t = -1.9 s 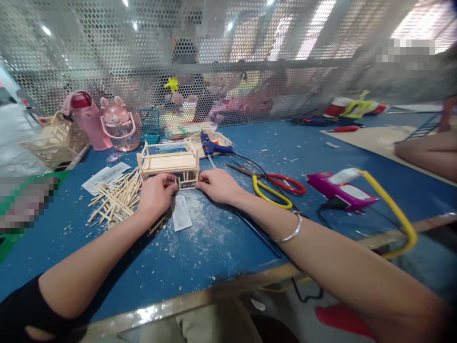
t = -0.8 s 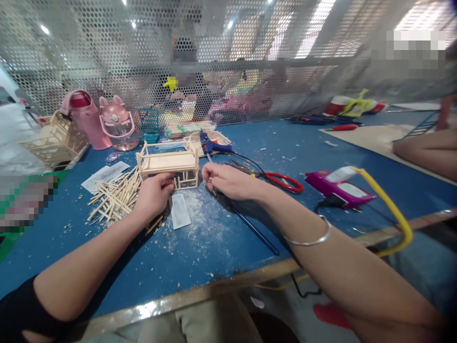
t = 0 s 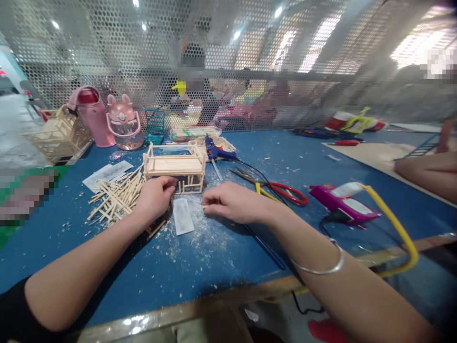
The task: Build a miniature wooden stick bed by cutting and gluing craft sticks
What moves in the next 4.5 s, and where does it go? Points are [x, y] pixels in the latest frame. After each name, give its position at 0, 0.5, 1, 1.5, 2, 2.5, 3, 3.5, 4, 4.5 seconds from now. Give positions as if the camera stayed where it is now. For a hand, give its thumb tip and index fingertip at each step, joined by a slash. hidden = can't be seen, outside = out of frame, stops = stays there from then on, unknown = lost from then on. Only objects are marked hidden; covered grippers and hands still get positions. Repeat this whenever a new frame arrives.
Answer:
blue hot glue gun: [216, 151] [216, 150] [221, 141] [250, 146] [212, 188] [208, 187] [208, 187] [206, 187] [210, 187] [235, 145]
short wooden stick: [204, 207] [210, 219] stops
right hand: [207, 210]/[210, 214] [229, 157]/[223, 151] [219, 150]/[219, 148] [244, 163]/[234, 160] [216, 199]/[223, 206] [212, 198]/[219, 204] [212, 197]/[222, 204] [210, 198]/[217, 203] [214, 197]/[222, 203] [233, 156]/[234, 148]

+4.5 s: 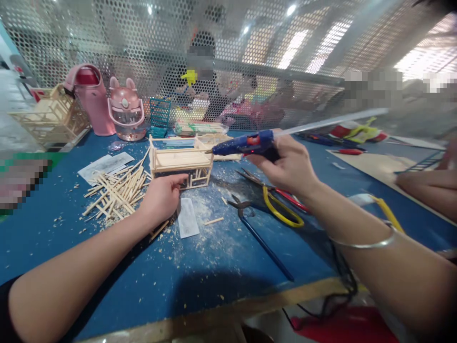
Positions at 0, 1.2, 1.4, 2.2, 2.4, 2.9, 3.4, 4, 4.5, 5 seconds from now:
blue hot glue gun: [251, 145] [224, 144] stops
short wooden stick: [214, 221] [214, 221] [211, 222] [186, 178] [181, 179] [183, 181] [198, 166] stops
left hand: [175, 187]/[186, 176] [176, 186]/[187, 178] [174, 188]/[185, 179] [175, 191]/[184, 184] [177, 191]/[184, 185] [183, 182]/[183, 190] [182, 185]/[182, 185] [183, 184]/[184, 182] [183, 184]/[182, 182] [178, 184]/[179, 180]
right hand: [249, 157]/[249, 148] [231, 175]/[225, 174] [222, 222]/[216, 223] [195, 178]/[192, 181] [193, 180]/[192, 183] [192, 183]/[192, 185] [207, 173]/[204, 176] [206, 175]/[203, 180] [206, 176]/[203, 180] [209, 173]/[207, 177]

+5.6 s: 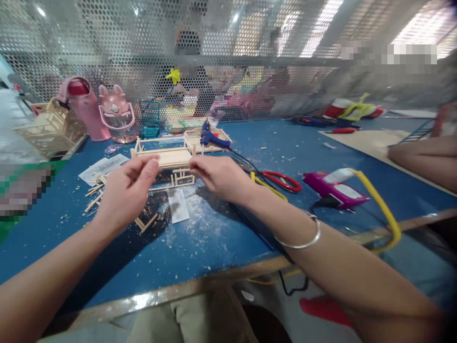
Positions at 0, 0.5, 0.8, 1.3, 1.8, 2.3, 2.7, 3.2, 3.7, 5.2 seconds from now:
scissors with red and yellow handles: [263, 178] [263, 178] [257, 175] [263, 170] [269, 148] [235, 213] [247, 207] [251, 222] [249, 226] [234, 189]
short wooden stick: [193, 152] [177, 209] [169, 185] [165, 200] [182, 219] [193, 273] [180, 230] hidden hidden [172, 178]
left hand: [160, 165]/[161, 160] [174, 212]/[173, 216] [175, 199]/[175, 206] [181, 204]/[175, 202] [186, 208]/[181, 221] [209, 254]/[195, 266] [183, 206]/[185, 222] [163, 182]/[169, 176] [161, 181]/[173, 171] [162, 185]/[175, 174]
right hand: [194, 171]/[193, 175] [186, 213]/[182, 210] [261, 184]/[257, 181] [262, 173]/[263, 180] [279, 149]/[274, 158] [250, 236]/[236, 238] [226, 234]/[223, 193] [219, 248]/[219, 209] [220, 254]/[219, 213] [181, 180]/[172, 172]

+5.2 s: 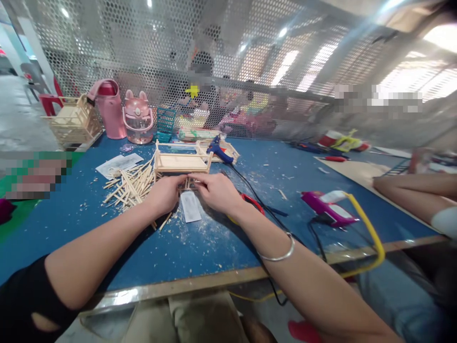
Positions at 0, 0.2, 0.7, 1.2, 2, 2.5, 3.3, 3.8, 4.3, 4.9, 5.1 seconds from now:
left hand: [177, 186]/[189, 178] [176, 186]/[187, 180] [178, 186]/[187, 179] [178, 186]/[187, 178] [179, 182]/[186, 180] [187, 182]/[188, 183] stops

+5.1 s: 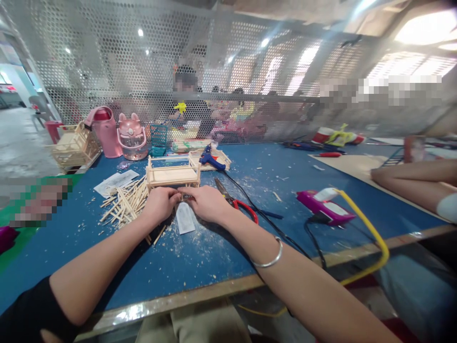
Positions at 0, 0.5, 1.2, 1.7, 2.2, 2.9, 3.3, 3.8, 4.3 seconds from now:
left hand: [180, 195]/[181, 198] [180, 196]/[181, 199] [180, 195]/[180, 202] [179, 196]/[181, 201] [178, 195]/[181, 196] [171, 195]/[180, 195] [170, 196]/[179, 196] [164, 193]/[170, 190] [180, 194]/[180, 196]

